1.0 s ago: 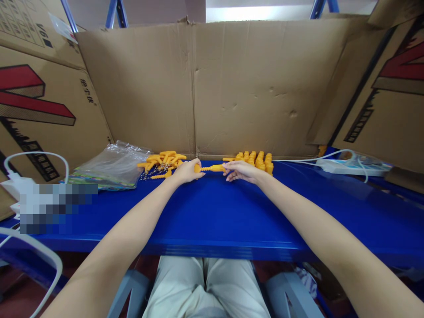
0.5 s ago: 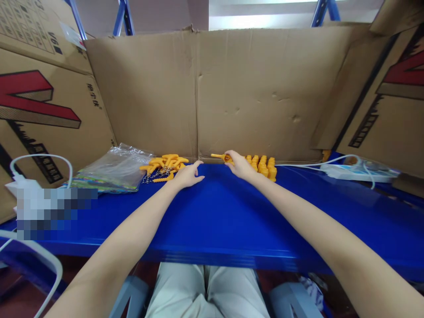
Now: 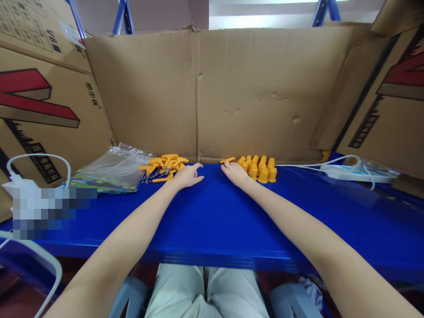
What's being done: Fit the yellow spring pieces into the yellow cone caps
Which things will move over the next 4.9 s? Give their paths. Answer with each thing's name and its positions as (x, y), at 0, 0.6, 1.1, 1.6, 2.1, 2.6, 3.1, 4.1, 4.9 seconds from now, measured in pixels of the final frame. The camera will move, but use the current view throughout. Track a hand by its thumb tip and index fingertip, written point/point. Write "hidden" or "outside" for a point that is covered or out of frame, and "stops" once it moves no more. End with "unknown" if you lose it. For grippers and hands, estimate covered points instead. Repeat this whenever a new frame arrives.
yellow T-handle spring piece: hidden hidden hidden hidden hidden (169, 157) (175, 151) (197, 167) (203, 178)
yellow cone cap: hidden hidden (252, 174) (242, 175) (231, 175) stops
left hand: (202, 177)/(202, 168) (202, 177)/(202, 170) (196, 173)/(197, 171) (173, 177)/(176, 172) (176, 169)/(177, 166) (174, 165)/(175, 163) (173, 153)/(174, 152) (201, 174)/(198, 177) (202, 181)/(200, 181)
right hand: (227, 169)/(223, 169) (234, 167)/(228, 161) (251, 169)/(248, 167) (239, 171)/(237, 168) (227, 180)/(229, 176) (227, 180)/(226, 173) (227, 179)/(227, 175) (224, 181)/(227, 178) (233, 176)/(228, 174)

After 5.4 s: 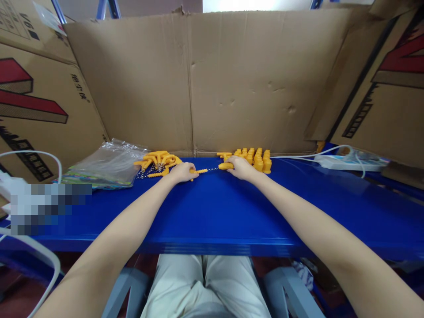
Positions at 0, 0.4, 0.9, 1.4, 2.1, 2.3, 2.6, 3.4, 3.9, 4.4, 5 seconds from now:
left hand: (198, 175)/(196, 174) (200, 173)/(199, 171) (199, 172)/(200, 168) (200, 171)/(200, 168) (198, 171)/(199, 169) (200, 170)/(199, 168) (198, 170)/(198, 168) (200, 170)/(199, 168) (203, 170)/(198, 168) (203, 171)/(198, 168) (206, 171)/(200, 167)

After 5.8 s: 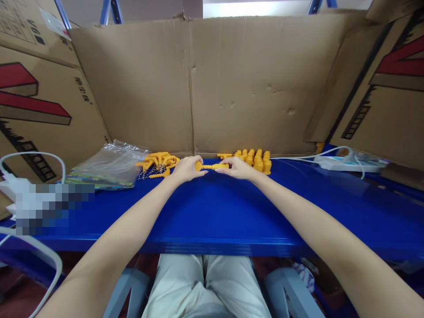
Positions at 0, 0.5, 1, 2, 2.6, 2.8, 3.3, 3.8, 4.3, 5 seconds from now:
yellow T-handle spring piece: (204, 167) (205, 167) (206, 167) (205, 166) (212, 155) (217, 144) (218, 154) stops
yellow cone cap: (221, 167) (221, 168) (223, 170) (221, 169) (224, 154) (228, 143) (220, 160) (219, 161) stops
left hand: (207, 172)/(202, 165) (207, 172)/(203, 165) (207, 171)/(203, 165) (206, 171)/(204, 162) (204, 173)/(205, 158) (203, 175)/(203, 173) stops
right hand: (215, 170)/(218, 171) (215, 168)/(223, 175) (216, 167)/(219, 173) (214, 167)/(218, 171) (223, 152)/(223, 150) (224, 146)/(223, 143) (217, 163)/(216, 162) (213, 165)/(213, 159) (244, 157)/(247, 154) (243, 167)/(245, 169)

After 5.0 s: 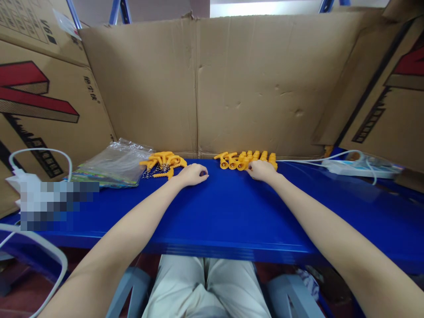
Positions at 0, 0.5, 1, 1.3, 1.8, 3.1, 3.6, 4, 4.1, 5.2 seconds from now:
yellow cone cap: (252, 169) (250, 172) (236, 169) (229, 168) (227, 168) (227, 168) (227, 168) (228, 168) (228, 168) (223, 168)
yellow T-handle spring piece: (166, 175) (166, 175) (166, 175) (166, 175) (166, 175) (166, 175) (166, 175) (168, 172) (168, 172) (195, 163)
left hand: (207, 175)/(207, 176) (206, 175)/(206, 176) (207, 176)/(207, 176) (207, 175)/(207, 176) (207, 181)/(205, 177) (122, 166)/(102, 159) (152, 169)/(151, 156) (176, 174)/(176, 171) (175, 175)/(175, 173) (192, 152)/(192, 158)

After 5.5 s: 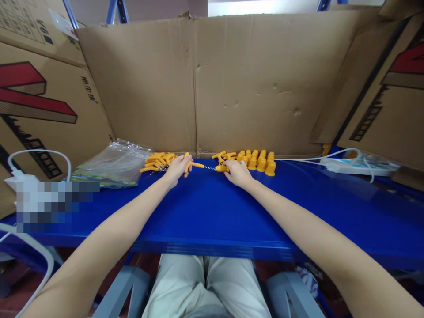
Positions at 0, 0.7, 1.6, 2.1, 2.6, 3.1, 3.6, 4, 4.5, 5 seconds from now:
yellow T-handle spring piece: (195, 164) (193, 164) (201, 169) stops
left hand: (192, 155)/(193, 161) (190, 154)/(191, 161) (200, 173)/(201, 165) (197, 176)/(197, 170) stops
right hand: (226, 171)/(221, 166) (223, 171)/(219, 166) (222, 171)/(217, 165) (218, 174)/(213, 168) (218, 170)/(219, 168) (219, 171)/(221, 168) (221, 161)/(223, 174) (221, 166)/(224, 169) (223, 157)/(225, 172) (220, 165)/(220, 168)

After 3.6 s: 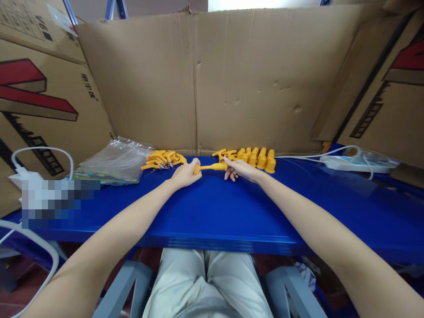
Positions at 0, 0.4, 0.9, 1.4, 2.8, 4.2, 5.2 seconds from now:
right hand: (222, 158)/(223, 171) (221, 163)/(224, 166) (224, 154)/(225, 169) (220, 163)/(221, 165) (220, 162)/(224, 169) (215, 165)/(219, 167) (216, 163)/(218, 165)

